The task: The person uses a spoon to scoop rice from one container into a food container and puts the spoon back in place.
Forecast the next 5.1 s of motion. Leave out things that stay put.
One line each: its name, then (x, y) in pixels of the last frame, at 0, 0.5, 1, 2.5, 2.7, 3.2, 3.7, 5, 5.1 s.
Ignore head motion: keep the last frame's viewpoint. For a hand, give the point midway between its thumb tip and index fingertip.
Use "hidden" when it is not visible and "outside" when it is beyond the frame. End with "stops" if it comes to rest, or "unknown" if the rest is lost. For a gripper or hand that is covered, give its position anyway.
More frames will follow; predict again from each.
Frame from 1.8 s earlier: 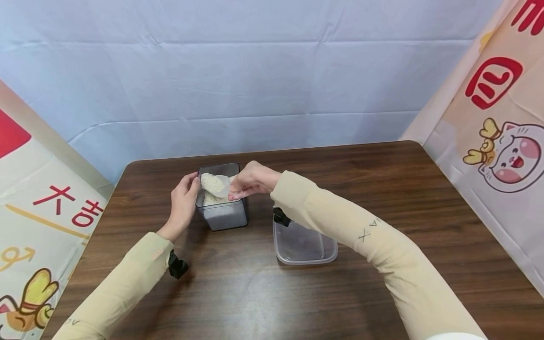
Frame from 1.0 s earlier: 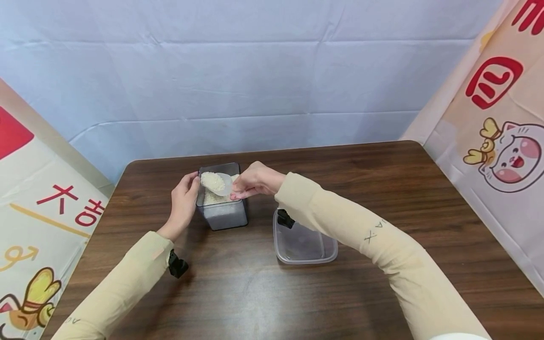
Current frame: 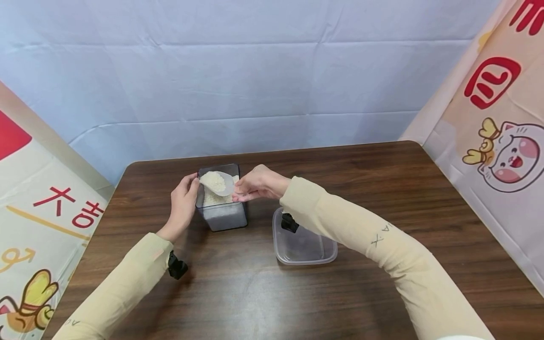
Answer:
right hand: (242, 190) (243, 191) (243, 191) (245, 191) (246, 191) (246, 188) (248, 189) (259, 194) (260, 195)

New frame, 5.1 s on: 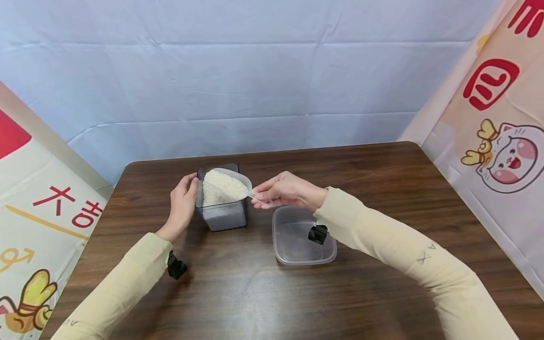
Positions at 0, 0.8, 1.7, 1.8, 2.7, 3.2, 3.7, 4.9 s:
translucent plastic scoop: (232, 185) (241, 190) (252, 194) (253, 194) (262, 199) (268, 201) (276, 203) (289, 209)
right hand: (260, 196) (269, 201) (280, 204) (281, 205) (290, 208) (297, 211) (305, 213) (319, 218)

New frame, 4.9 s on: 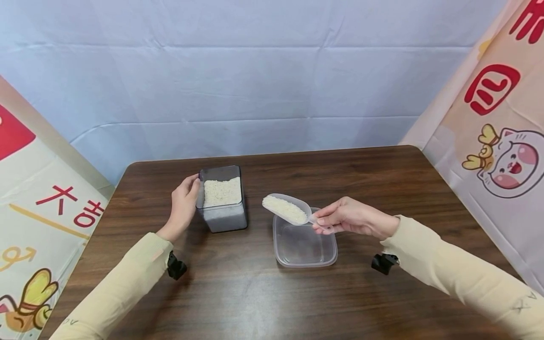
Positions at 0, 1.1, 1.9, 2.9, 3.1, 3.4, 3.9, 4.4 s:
translucent plastic scoop: (291, 211) (303, 215) (310, 220) (311, 226) (311, 227) stops
right hand: (320, 220) (333, 226) (341, 230) (341, 234) (340, 235) stops

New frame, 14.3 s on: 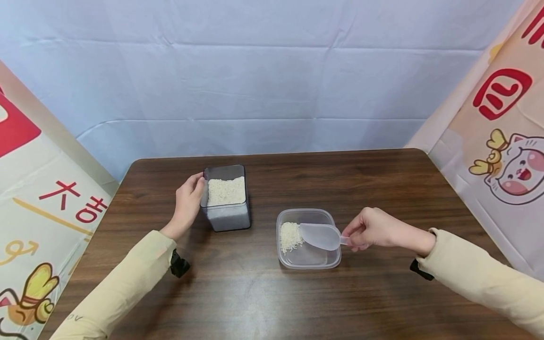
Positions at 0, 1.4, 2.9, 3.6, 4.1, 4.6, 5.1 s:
translucent plastic scoop: (323, 237) (315, 225) (302, 216) (296, 212) (291, 204) (288, 200) (282, 198)
right hand: (351, 242) (343, 231) (335, 223) (327, 218) (321, 213) (318, 210) (311, 208)

